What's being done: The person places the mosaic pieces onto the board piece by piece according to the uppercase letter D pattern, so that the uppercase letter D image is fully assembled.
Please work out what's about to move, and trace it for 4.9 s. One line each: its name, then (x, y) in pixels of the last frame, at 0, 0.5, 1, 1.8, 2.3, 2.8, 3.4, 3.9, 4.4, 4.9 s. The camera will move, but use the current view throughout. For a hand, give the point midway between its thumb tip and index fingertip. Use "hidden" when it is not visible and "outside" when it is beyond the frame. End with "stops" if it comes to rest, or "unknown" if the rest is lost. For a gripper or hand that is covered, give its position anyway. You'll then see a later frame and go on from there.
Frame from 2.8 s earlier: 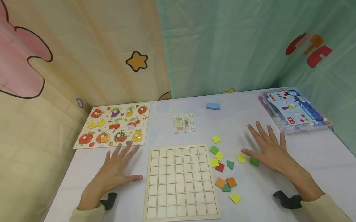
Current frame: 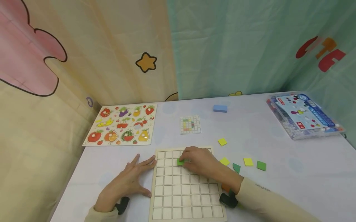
light green square tile: (181, 162) (170, 163) stops
light green square tile: (261, 166) (261, 166) (261, 166) (261, 166) (261, 166) (261, 166) (261, 167) (250, 160) (223, 159) (196, 160)
right hand: (180, 165) (168, 167) (167, 166) (194, 165) (239, 166) (263, 171) (263, 172) (251, 165) (222, 162) (196, 163)

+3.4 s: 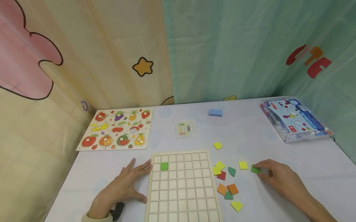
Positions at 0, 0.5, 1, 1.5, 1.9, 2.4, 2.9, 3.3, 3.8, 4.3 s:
light green square tile: (256, 169) (245, 163) (218, 161) (192, 164) (180, 164) (174, 166) stops
right hand: (257, 175) (246, 168) (218, 164) (192, 166) (180, 166) (173, 168) (173, 170) (177, 170) (193, 170) (206, 168)

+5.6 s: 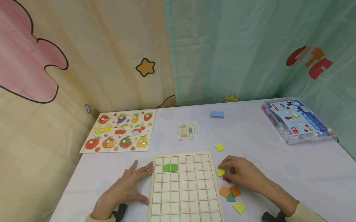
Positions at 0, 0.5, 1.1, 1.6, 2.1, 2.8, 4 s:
yellow square tile: (220, 171) (214, 168) (189, 167) (183, 167) stops
right hand: (220, 174) (214, 171) (189, 169) (182, 169) (182, 168) (199, 169) (230, 181)

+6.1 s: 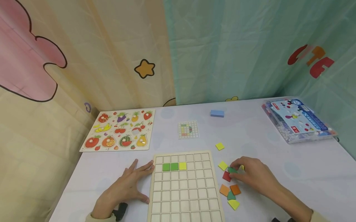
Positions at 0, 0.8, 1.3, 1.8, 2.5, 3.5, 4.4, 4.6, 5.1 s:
teal quarter-circle tile: (231, 170) (198, 174) (192, 173) stops
red square tile: (227, 176) (227, 176) (227, 176) (227, 176) (227, 176) hidden (233, 176) (234, 175) (216, 180)
right hand: (229, 175) (195, 177) (190, 176) (191, 176) (191, 176) (214, 178) (234, 181) (234, 180) (215, 184)

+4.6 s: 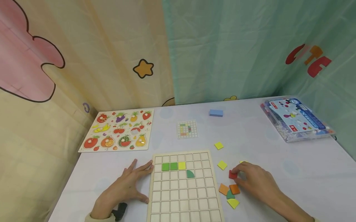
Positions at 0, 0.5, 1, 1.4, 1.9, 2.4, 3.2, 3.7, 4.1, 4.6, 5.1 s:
red square tile: (233, 175) (215, 180) (197, 183) (193, 183) stops
right hand: (233, 180) (214, 184) (197, 187) (193, 187) (189, 186) (199, 189) (230, 193) (233, 193) (238, 197) (238, 196) (232, 198)

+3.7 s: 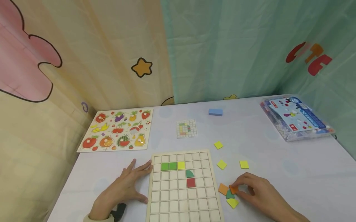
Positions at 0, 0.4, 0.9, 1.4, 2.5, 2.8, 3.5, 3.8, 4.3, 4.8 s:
teal quarter-circle tile: (230, 195) (230, 195) (230, 195) (230, 195) (234, 198) (234, 199) (218, 192) (202, 192) (193, 194) (191, 193)
right hand: (233, 193) (237, 198) (238, 196) (231, 198) (234, 200) (233, 202) (216, 195) (200, 193) (191, 196) (192, 197)

